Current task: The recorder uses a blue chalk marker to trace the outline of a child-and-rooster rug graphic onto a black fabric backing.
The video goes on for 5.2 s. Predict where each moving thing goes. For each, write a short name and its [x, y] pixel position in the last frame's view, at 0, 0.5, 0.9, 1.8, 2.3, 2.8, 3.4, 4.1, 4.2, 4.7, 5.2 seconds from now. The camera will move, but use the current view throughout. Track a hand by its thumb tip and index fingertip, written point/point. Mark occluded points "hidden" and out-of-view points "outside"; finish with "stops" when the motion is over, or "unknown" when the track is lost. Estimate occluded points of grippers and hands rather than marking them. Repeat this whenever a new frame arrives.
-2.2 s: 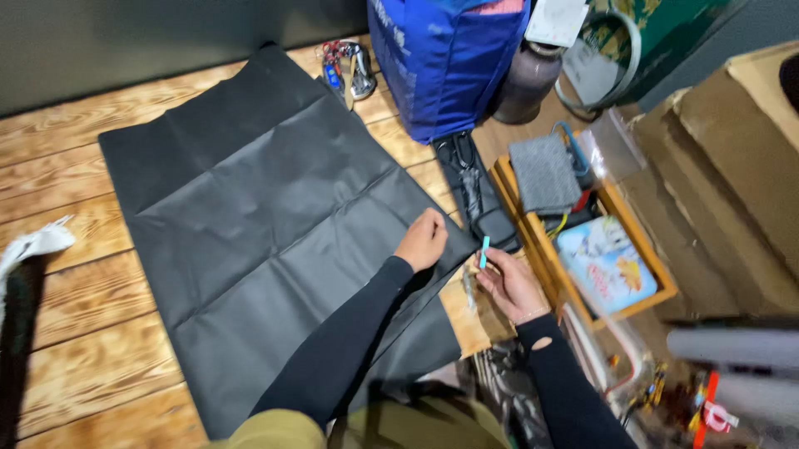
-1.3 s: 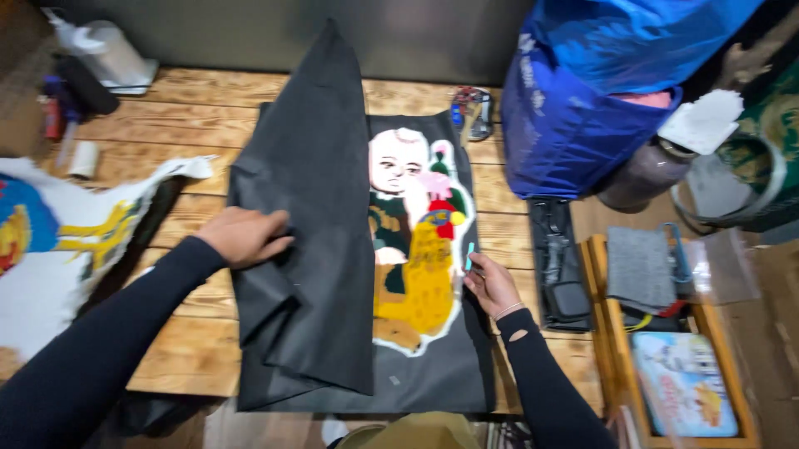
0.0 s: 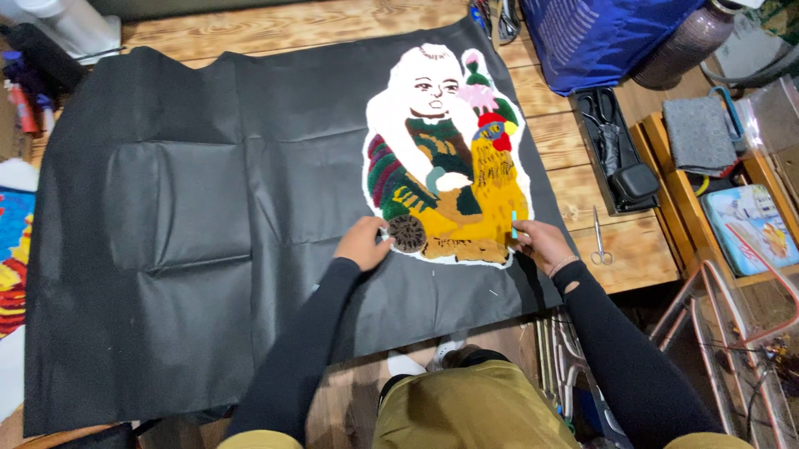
black backing fabric sheet: [268, 224] [268, 224] [268, 224] [268, 224] [268, 224] [268, 224] [268, 224] [268, 224] [268, 224] [268, 224] [281, 196]
child-and-rooster tufted rug: [446, 162] [445, 159] [450, 161] [441, 146] stops
light blue chalk marker: [514, 224] [537, 201] [549, 198] [550, 202] [552, 151] [517, 119] [559, 164] [559, 165] [552, 160] [458, 140] [332, 146]
left hand: [391, 239]/[384, 225] [432, 206]/[411, 186] [465, 204]/[440, 174] [466, 202]/[442, 172] [425, 135]/[401, 121] [325, 164]/[295, 146] [471, 158]/[463, 162] [472, 175]/[466, 177] [459, 175]/[449, 187] [322, 190]/[323, 205] [64, 244]/[45, 252]
right hand: [518, 222]/[515, 226] [540, 198]/[535, 201] [557, 195]/[545, 196] [557, 197]/[544, 198] [559, 148]/[545, 149] [523, 115]/[514, 118] [564, 161]/[558, 165] [561, 161]/[556, 165] [555, 157]/[551, 161] [463, 136]/[460, 140] [334, 141]/[336, 148]

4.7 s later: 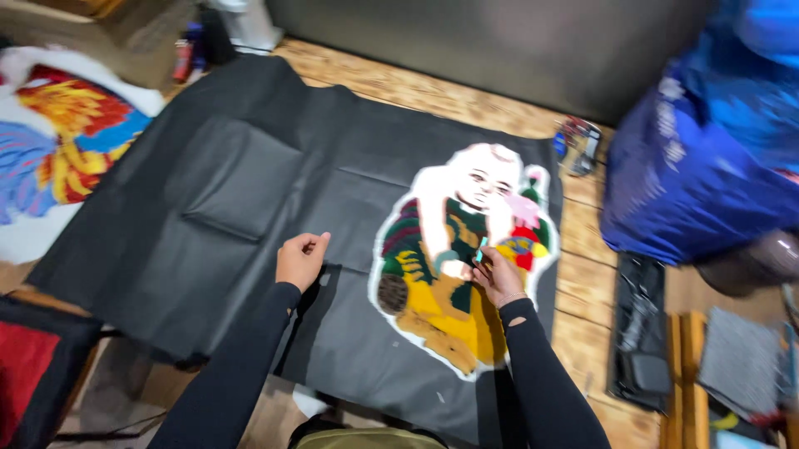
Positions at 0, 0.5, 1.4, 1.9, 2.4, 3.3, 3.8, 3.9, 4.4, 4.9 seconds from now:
black backing fabric sheet: [306, 224] [317, 217] [327, 217] [314, 216] [324, 213] [360, 230] [342, 211] [329, 208] [312, 233] [319, 230]
child-and-rooster tufted rug: [459, 256] [459, 256] [459, 256] [459, 256] [459, 256] [459, 256] [443, 220] [428, 216] [399, 227] [428, 254]
light blue chalk marker: [481, 249] [368, 201] [320, 170] [371, 185] [242, 127] [288, 159] [340, 191] [341, 190] [342, 207] [501, 299]
left hand: [327, 234]/[323, 247] [126, 179]/[112, 179] [129, 118]/[124, 82] [97, 126]/[111, 105] [60, 110]/[73, 84] [192, 162]/[173, 157] [188, 136]/[200, 121] [170, 132]/[186, 124] [127, 156]/[122, 141] [300, 255]/[301, 231]
right hand: [487, 248]/[483, 250] [371, 199]/[370, 204] [324, 168]/[321, 173] [376, 184]/[370, 189] [245, 126]/[238, 128] [291, 158]/[285, 159] [343, 188]/[337, 190] [343, 188]/[339, 189] [347, 204]/[341, 199] [504, 296]/[501, 299]

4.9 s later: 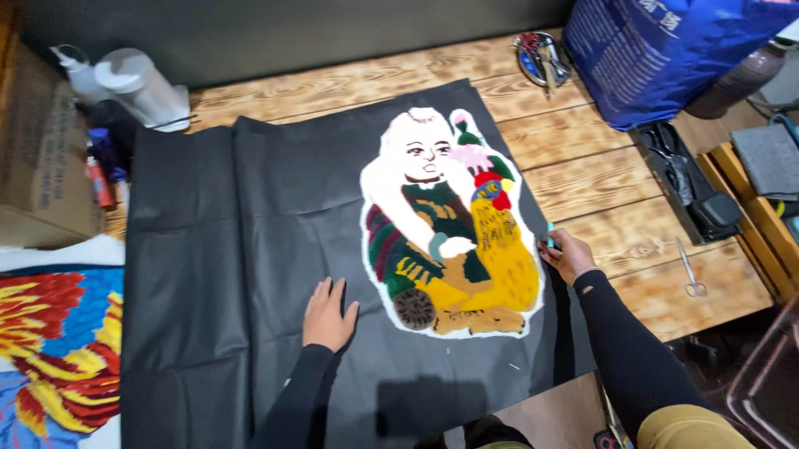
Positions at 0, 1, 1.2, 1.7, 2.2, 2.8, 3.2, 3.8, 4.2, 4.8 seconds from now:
black backing fabric sheet: [343, 268] [356, 220] [360, 223] [359, 223] [359, 223] [357, 230] [337, 246] [293, 269] [303, 278] [326, 273]
child-and-rooster tufted rug: [449, 231] [454, 207] [459, 202] [454, 197] stops
light blue chalk marker: [551, 236] [557, 173] [557, 168] [560, 166] [567, 173] [456, 155] [309, 213] [226, 267] [246, 249] [275, 224]
rooster tufted rug on white cloth: [52, 349] [52, 349] [52, 349] [52, 349] [52, 349] [52, 349] [52, 349] [52, 349] [11, 378] [13, 378]
left hand: [354, 304]/[339, 280] [382, 259]/[359, 240] [389, 255]/[365, 236] [351, 211]/[317, 197] [351, 215]/[320, 202] [174, 306]/[121, 314] [170, 345]/[143, 326] [258, 327]/[234, 305] [223, 347]/[200, 343] [231, 320]/[228, 311]
right hand: [553, 232]/[550, 236] [560, 169]/[557, 175] [560, 163]/[558, 169] [563, 161]/[561, 167] [571, 168]/[559, 173] [459, 151]/[454, 154] [305, 202]/[298, 214] [234, 263]/[240, 268] [258, 244]/[260, 254] [286, 219]/[286, 233]

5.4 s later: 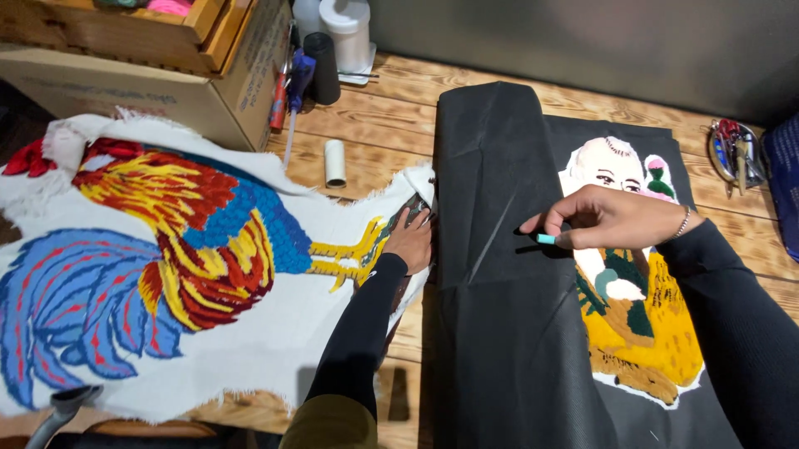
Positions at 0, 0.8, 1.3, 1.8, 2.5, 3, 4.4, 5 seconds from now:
black backing fabric sheet: [549, 274] [527, 269] [520, 284] [508, 294] [529, 175] stops
light blue chalk marker: [547, 239] [509, 240] [420, 244] [473, 245] [688, 356] [699, 375] [710, 227] [718, 230]
rooster tufted rug on white cloth: [200, 256] [175, 248] [175, 248] [175, 248] [175, 248] [175, 248] hidden hidden
right hand: [564, 246]/[568, 249] [527, 243]/[528, 249] [432, 244]/[438, 251] [476, 248]/[457, 243] [693, 356]/[680, 352] [707, 371]/[691, 366] [719, 223]/[700, 216] [724, 225]/[705, 217]

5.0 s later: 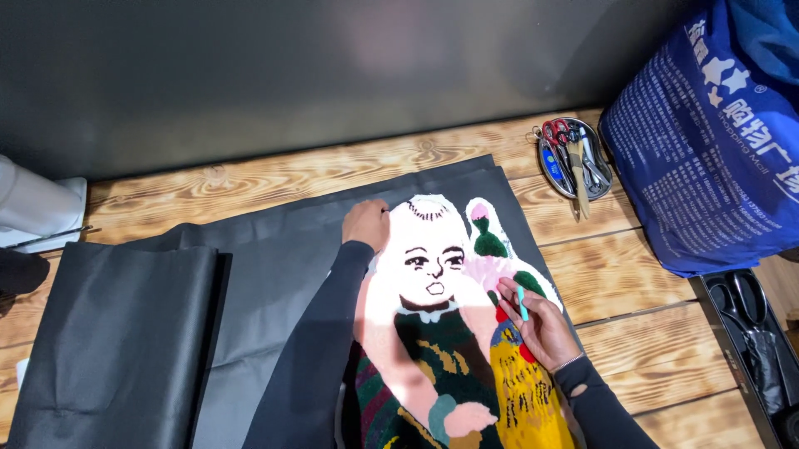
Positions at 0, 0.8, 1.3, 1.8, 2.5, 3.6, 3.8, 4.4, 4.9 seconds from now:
light blue chalk marker: [522, 303] [526, 304] [511, 290] [412, 213] [421, 225] [423, 216] [445, 201] [523, 215] [519, 212]
left hand: [385, 211]/[385, 206] [418, 216]/[388, 202] [377, 216]/[367, 205] [364, 213]/[367, 202] [365, 212]/[366, 202] [367, 213]/[366, 204] [376, 212]/[366, 203] [461, 245]/[437, 199] [461, 239]/[436, 196]
right hand: [525, 296]/[506, 285] [530, 295]/[510, 280] [514, 284]/[495, 277] [411, 206]/[402, 212] [420, 218]/[411, 225] [420, 212]/[416, 223] [444, 196]/[427, 199] [530, 209]/[516, 210] [525, 212]/[517, 213]

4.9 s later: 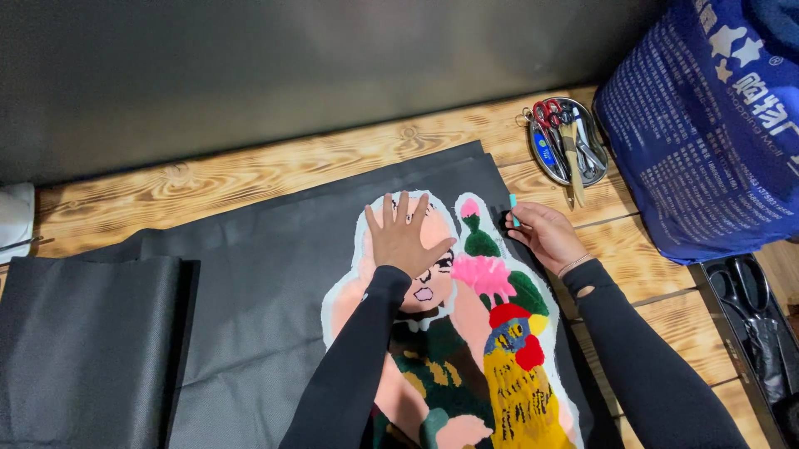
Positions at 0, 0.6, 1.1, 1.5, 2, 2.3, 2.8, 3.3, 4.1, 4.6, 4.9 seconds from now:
light blue chalk marker: [514, 210] [518, 212] [505, 198] [508, 191] [512, 199] [532, 218] [574, 344] [549, 351] [489, 291] [383, 237] [348, 212]
left hand: [453, 241]/[424, 194] [506, 258]/[483, 222] [511, 252]/[490, 213] [511, 253]/[491, 213] [513, 253]/[493, 212] [509, 254]/[495, 210] [388, 417]/[338, 380] outside/[329, 417] [340, 433]/[306, 418] [301, 358]/[260, 325] [300, 355]/[259, 322]
right hand: [520, 209]/[512, 210] [524, 218]/[521, 209] [506, 202]/[505, 196] [506, 198]/[506, 191] [518, 205]/[511, 202] [541, 222]/[534, 221] [576, 339]/[561, 337] [562, 357]/[554, 354] [498, 298]/[490, 292] [387, 242]/[389, 234] [350, 219]/[357, 211]

